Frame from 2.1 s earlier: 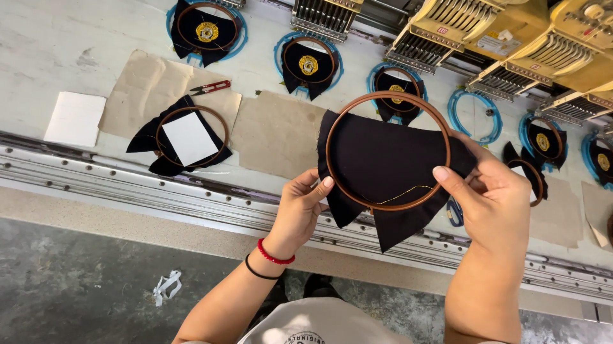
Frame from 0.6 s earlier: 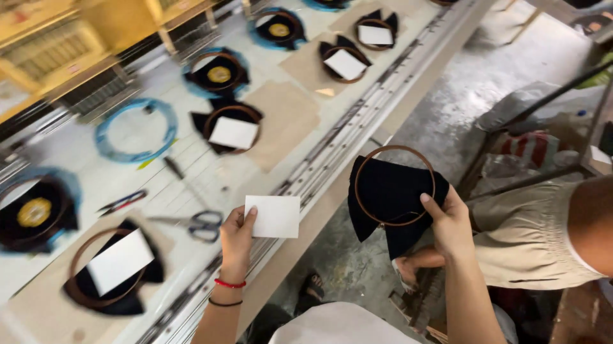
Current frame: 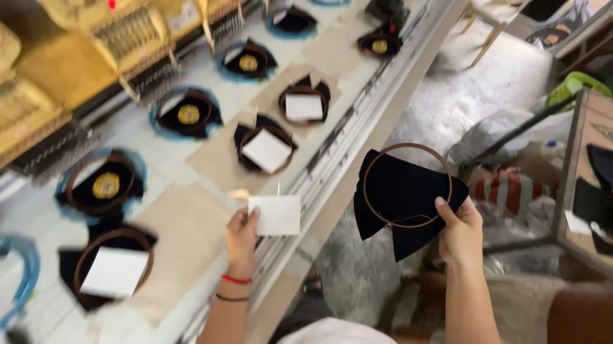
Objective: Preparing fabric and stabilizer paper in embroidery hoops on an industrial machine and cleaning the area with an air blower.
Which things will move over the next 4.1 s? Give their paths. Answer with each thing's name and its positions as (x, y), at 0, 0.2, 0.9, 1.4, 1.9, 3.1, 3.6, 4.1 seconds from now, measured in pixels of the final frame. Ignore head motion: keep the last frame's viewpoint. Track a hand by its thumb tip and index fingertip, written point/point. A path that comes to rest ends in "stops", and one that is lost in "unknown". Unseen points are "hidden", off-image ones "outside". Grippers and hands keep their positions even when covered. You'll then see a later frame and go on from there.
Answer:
brown embroidery hoop with dark fabric: (408, 187) (408, 139) (369, 76) (346, 88) (355, 100) (337, 112) (333, 98) (332, 89)
white stabilizer paper sheet: (275, 216) (312, 189) (314, 176) (310, 174) (265, 160) (233, 202) stops
brown embroidery hoop with dark fabric and white paper: (266, 150) (266, 150) (266, 150) (266, 150) (266, 150) (266, 150) (267, 154) (269, 138)
left hand: (256, 208)/(255, 208) (295, 173)/(292, 174) (305, 163)/(304, 167) (304, 165)/(299, 164) (245, 163)/(258, 169) (240, 170)/(227, 170) (248, 163)/(240, 162) (252, 145)/(243, 147)
right hand: (438, 198)/(445, 181) (436, 142)/(443, 127) (383, 64)/(380, 63) (357, 75)/(351, 70) (370, 86)/(366, 82) (350, 97)/(347, 93) (349, 85)/(343, 79) (351, 77)/(346, 70)

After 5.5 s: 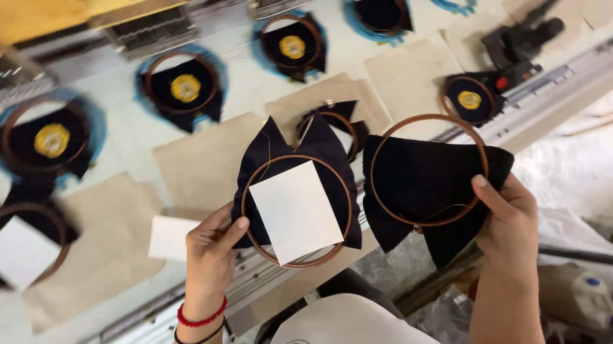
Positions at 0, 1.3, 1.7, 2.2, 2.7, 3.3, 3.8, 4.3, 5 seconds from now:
brown embroidery hoop with dark fabric: (429, 173) outside outside outside outside outside outside outside outside
brown embroidery hoop with dark fabric and white paper: (296, 210) (506, 15) outside outside outside outside outside outside outside
left hand: (245, 220)/(244, 196) outside outside outside outside outside outside outside outside
right hand: (480, 176)/(476, 168) outside outside outside outside outside outside outside outside

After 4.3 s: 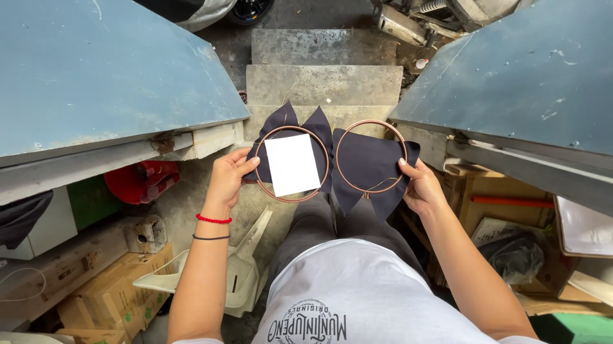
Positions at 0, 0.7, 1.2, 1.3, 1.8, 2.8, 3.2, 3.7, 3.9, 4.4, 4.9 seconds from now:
brown embroidery hoop with dark fabric: (371, 159) (426, 183) (425, 197) (422, 199) (429, 194) (439, 162) (421, 157) (377, 178) (373, 179) (368, 177) (368, 173)
brown embroidery hoop with dark fabric and white paper: (292, 164) (289, 191) (294, 197) (295, 198) (291, 197) (301, 222) (299, 179) (324, 154) (322, 155) (318, 163) (316, 162)
left hand: (258, 158)/(256, 149) (238, 213)/(228, 190) (238, 222)/(226, 196) (238, 222)/(226, 196) (235, 221)/(222, 195) (245, 249)/(225, 224) (282, 227)/(265, 210) (337, 221)/(322, 190) (335, 224)/(322, 193) (338, 223)/(325, 204) (337, 219)/(323, 199)
right hand: (400, 161)/(399, 153) (453, 217)/(441, 194) (456, 226)/(437, 215) (456, 227)/(438, 218) (461, 225)/(443, 207) (481, 185)/(465, 171) (417, 205)/(406, 186) (371, 220)/(352, 214) (367, 218)/(349, 214) (362, 208)/(358, 239) (365, 206)/(362, 241)

